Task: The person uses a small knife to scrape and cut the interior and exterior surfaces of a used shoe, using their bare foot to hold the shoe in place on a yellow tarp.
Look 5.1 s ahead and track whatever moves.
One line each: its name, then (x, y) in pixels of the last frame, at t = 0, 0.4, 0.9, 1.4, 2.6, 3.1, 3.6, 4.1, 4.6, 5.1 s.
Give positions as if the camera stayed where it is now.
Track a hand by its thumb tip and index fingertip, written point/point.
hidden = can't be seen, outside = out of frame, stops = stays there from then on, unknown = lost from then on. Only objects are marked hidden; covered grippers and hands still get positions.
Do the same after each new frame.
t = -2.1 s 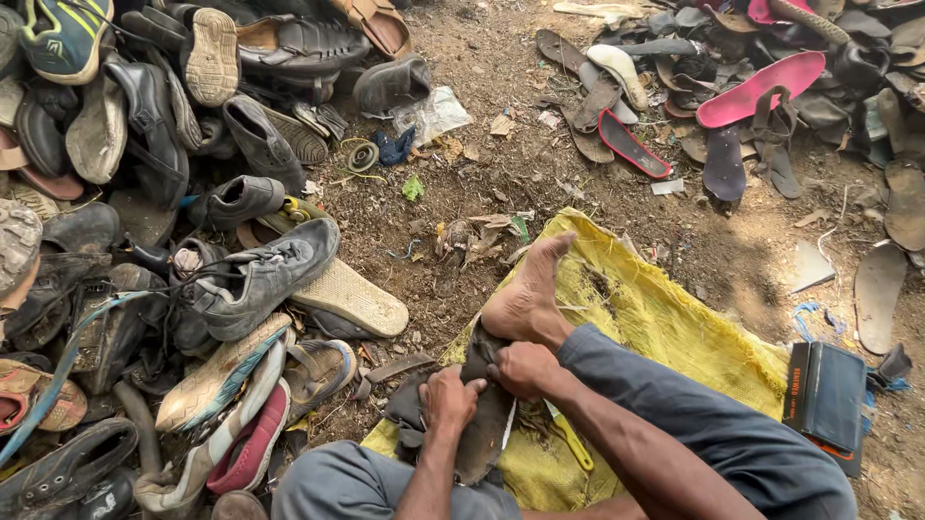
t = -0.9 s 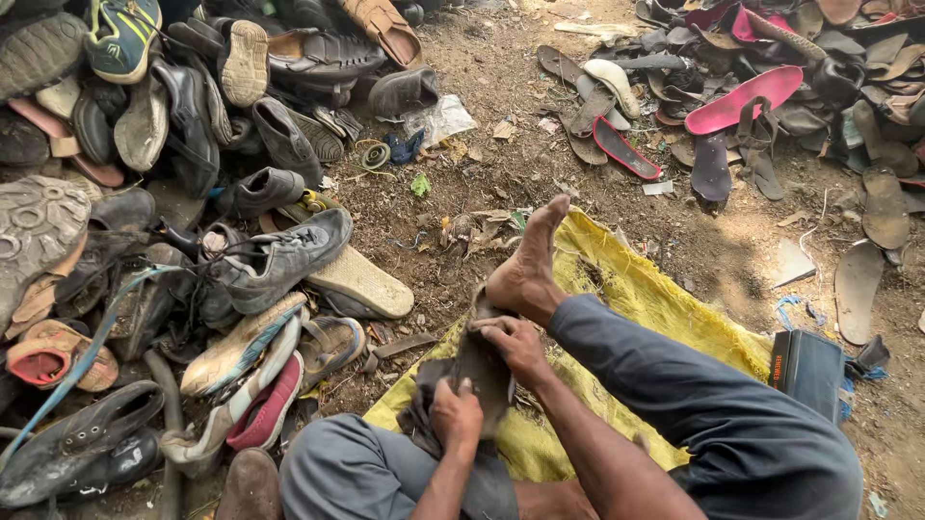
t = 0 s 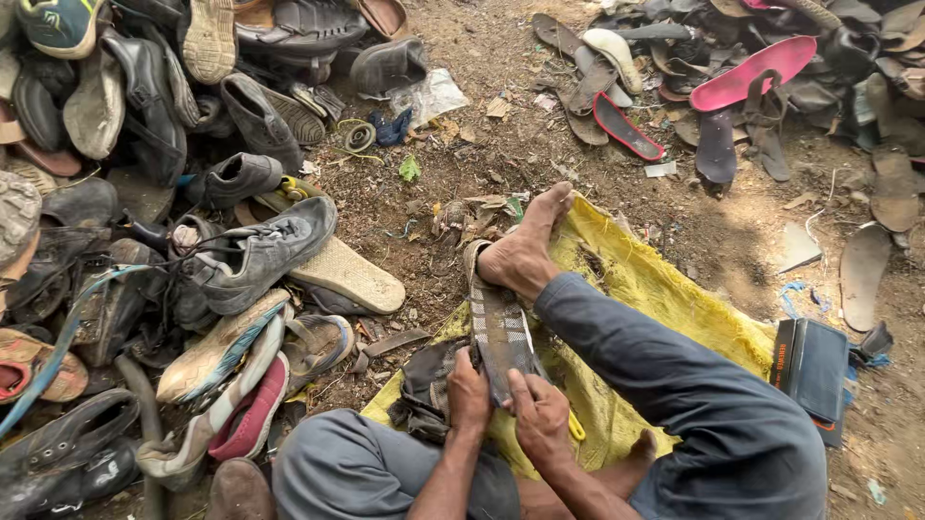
yellow-handled knife: (574, 423) (574, 423) (574, 423) (542, 368) (525, 332) (523, 362) (537, 359) (524, 356) (525, 365) (527, 374)
gray-brown shoe sole with grid pattern: (500, 329) (518, 346) (513, 333) (502, 315) (491, 315) (483, 317) (501, 301) (496, 306) (501, 309) (501, 322)
black fabric shoe upper: (423, 390) (434, 395) (438, 388) (433, 380) (431, 384) (424, 384) (437, 376) (434, 381) stops
left hand: (490, 353)/(477, 351) (501, 368)/(517, 343) (521, 398)/(526, 381) (469, 348)/(473, 358) (503, 380)/(492, 399) (493, 388)/(481, 413) (530, 360)/(519, 343) (516, 351)/(513, 357) (486, 337)/(487, 343) (447, 346)/(455, 348)
right hand: (521, 374)/(515, 398) (546, 391)/(545, 407) (559, 377)/(565, 387) (522, 388)/(534, 389) (512, 336)/(522, 352) (526, 368)/(528, 368) (541, 371)/(547, 357) (525, 374)/(524, 348) (507, 421)/(509, 390) (493, 416)/(495, 385)

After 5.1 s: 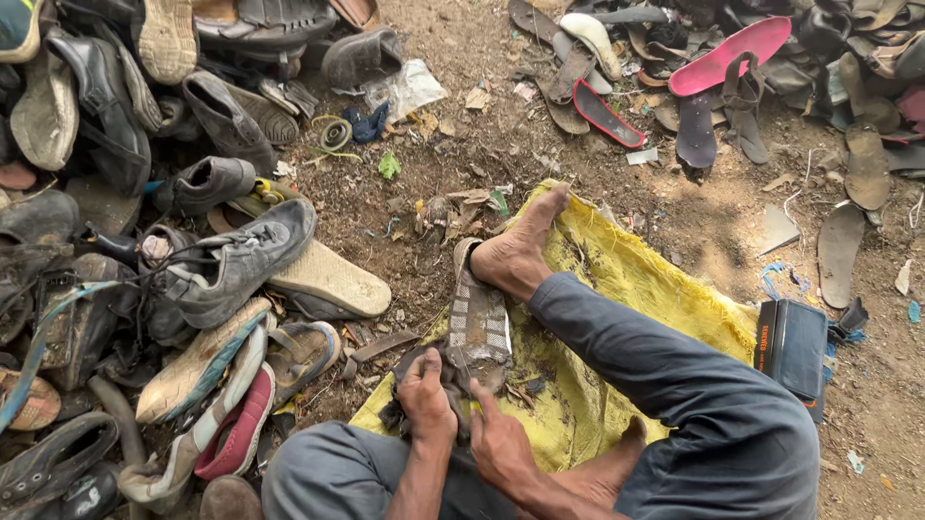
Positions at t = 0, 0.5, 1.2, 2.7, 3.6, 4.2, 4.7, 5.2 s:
yellow-handled knife: (509, 374) (511, 383) (435, 391) (530, 327) (708, 164) (536, 374) (538, 356) (523, 354)
gray-brown shoe sole with grid pattern: (478, 318) (478, 318) (478, 318) (58, 479) hidden hidden hidden hidden
black fabric shoe upper: (419, 390) (407, 419) (435, 434) hidden hidden hidden hidden hidden
gray lace-up sneaker: (243, 263) (243, 263) (243, 263) (243, 263) (243, 263) (311, 231) (371, 235) (371, 235)
dark shoe with white stripes and cream sole: (330, 282) (330, 282) (330, 282) (330, 282) (312, 295) (350, 282) (426, 323) (443, 310)
left hand: (428, 347)/(436, 348) (361, 342)/(367, 361) (426, 397)/(422, 371) (200, 494)/(215, 501) (309, 309)/(291, 314) (374, 305)/(374, 313) (447, 372)/(414, 336) (456, 360)/(439, 332)
right hand: (477, 416)/(478, 383) (509, 386)/(513, 352) (442, 441)/(435, 383) (525, 353)/(526, 344) (513, 306)/(518, 296) (532, 394)/(529, 384) (538, 372)/(530, 379) (530, 370)/(525, 383)

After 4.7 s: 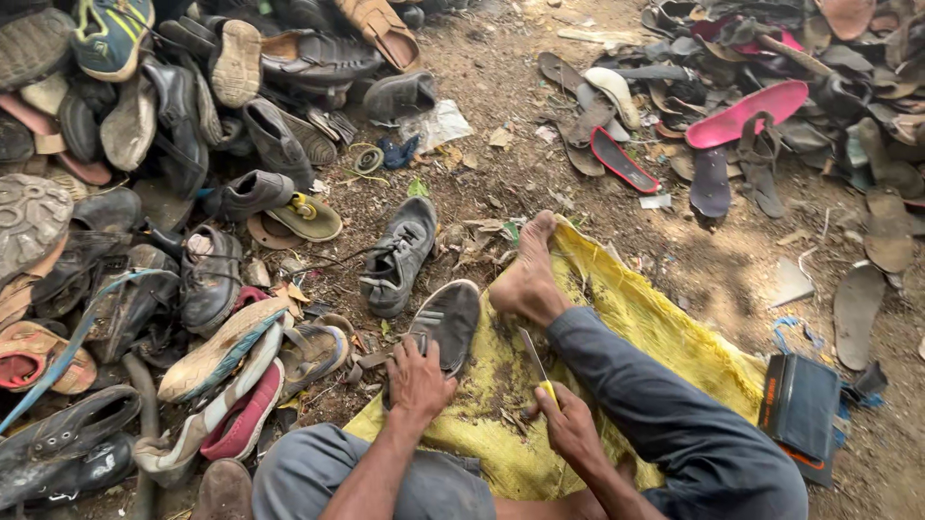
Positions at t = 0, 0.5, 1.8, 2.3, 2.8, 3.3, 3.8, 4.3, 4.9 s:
yellow-handled knife: (542, 376) (526, 371) (518, 371) (516, 370) (487, 355) (500, 347) stops
dark shoe with white stripes and cream sole: (439, 335) (457, 325) (462, 337) (476, 339) (464, 345) (468, 330) stops
left hand: (455, 383)/(428, 346) (465, 373)/(452, 346) (457, 364)/(450, 371) (467, 360)/(462, 368) (463, 331)/(459, 338) (476, 355)/(455, 346) (464, 301)/(459, 312) (449, 308)/(447, 313) (472, 364)/(444, 339)
right hand: (540, 390)/(533, 398) (532, 386)/(527, 400) (521, 384)/(522, 395) (508, 376)/(512, 375) (475, 377)/(488, 373) (482, 376)/(493, 363) (485, 355)/(494, 360) (480, 368)/(493, 366) (477, 375)/(493, 363)

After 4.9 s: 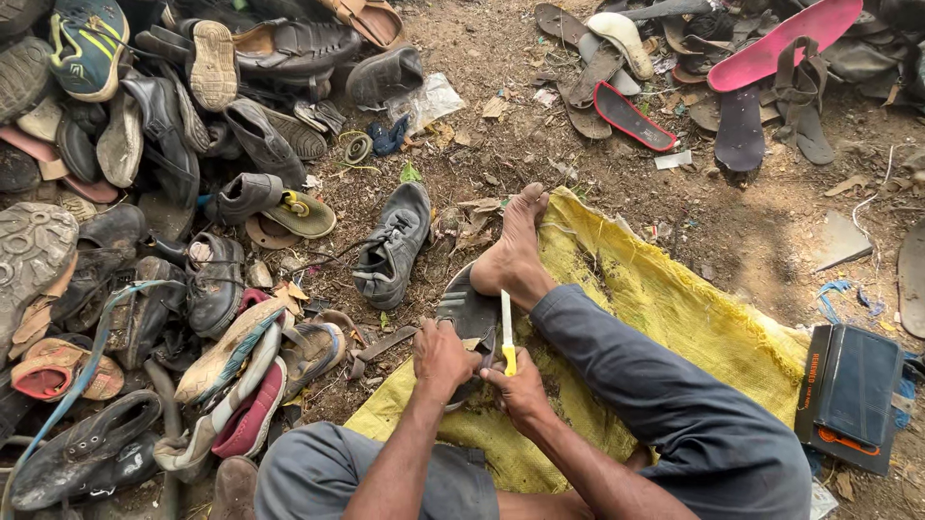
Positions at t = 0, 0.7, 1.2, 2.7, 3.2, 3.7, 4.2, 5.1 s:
yellow-handled knife: (507, 341) (497, 348) (494, 361) (495, 356) (484, 360) (472, 357) (478, 363) (485, 407)
left hand: (476, 363)/(447, 337) (453, 330)/(445, 342) (452, 332)/(447, 336) (477, 355)/(468, 367) (466, 361)/(465, 366) (461, 361)/(460, 365) (466, 364)/(462, 367) (489, 373)/(487, 369)
right hand: (483, 373)/(500, 360) (461, 375)/(482, 361) (463, 403)/(479, 376) (507, 374)/(517, 366) (497, 382)/(510, 382) (487, 377)/(498, 378) (479, 371)/(493, 379) (504, 240)/(514, 261)

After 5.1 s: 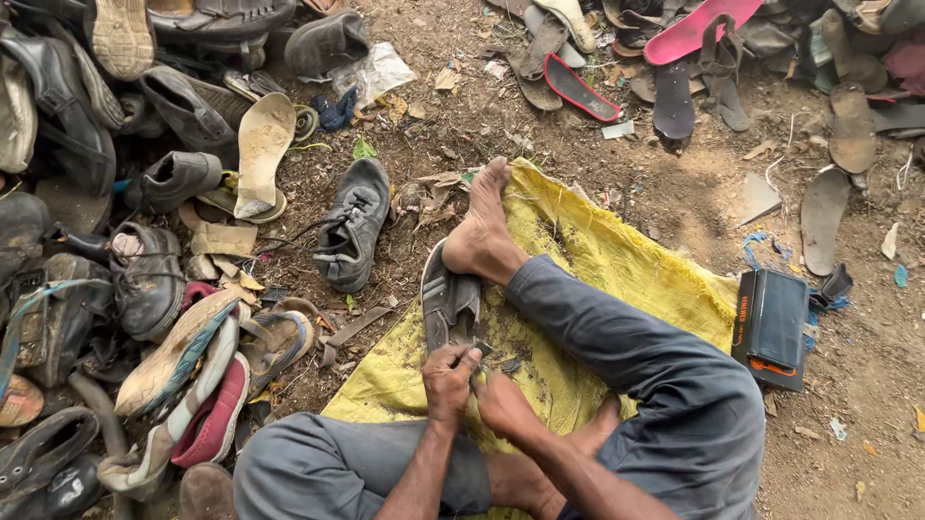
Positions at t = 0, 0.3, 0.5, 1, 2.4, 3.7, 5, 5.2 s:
yellow-handled knife: (478, 378) (487, 425) (493, 389) (480, 411) (491, 367) (487, 350) (465, 358) (470, 358)
dark shoe with white stripes and cream sole: (451, 306) (459, 302) (464, 310) (470, 314) (385, 371) (406, 353) (412, 342) (417, 345)
left hand: (473, 346)/(471, 343) (472, 340)/(476, 338) (481, 345)/(489, 349) (450, 339)/(463, 337) (456, 339)/(453, 338) (464, 299)/(445, 302) (448, 313)/(447, 310) (447, 317)/(448, 311)
right hand: (491, 212)/(494, 234) (513, 149)/(504, 195) (430, 198)/(505, 175) (430, 231)/(497, 171) (493, 371)/(502, 388) (487, 352)/(499, 364) (458, 345)/(477, 359) (482, 228)/(494, 250)

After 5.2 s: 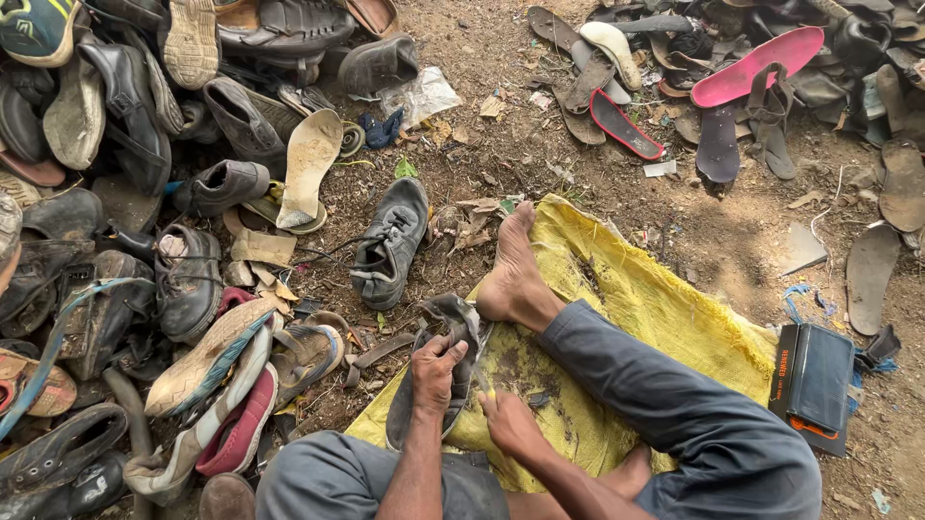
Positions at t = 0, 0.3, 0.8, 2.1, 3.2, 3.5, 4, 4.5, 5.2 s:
yellow-handled knife: (487, 389) (484, 412) (462, 461) (527, 429) (528, 446) (549, 422) (550, 421) (510, 375) (489, 387)
dark shoe with white stripes and cream sole: (434, 371) (431, 371) (436, 365) (487, 363) (483, 374) (477, 376) (458, 333) (442, 332) (445, 331)
left hand: (466, 344)/(467, 337) (461, 341)/(463, 341) (424, 326)/(432, 322) (501, 357)/(500, 345) (503, 422)/(506, 394) (488, 460)/(482, 442) (520, 371)/(513, 361) (486, 386)/(482, 374) (480, 391)/(488, 386)
right hand: (508, 255)/(517, 277) (530, 193)/(530, 227) (524, 214)/(530, 241) (531, 432)/(541, 456) (538, 468)/(553, 468) (553, 439)/(566, 446) (562, 447)/(569, 455) (511, 377)/(520, 385) (505, 395)/(509, 401)

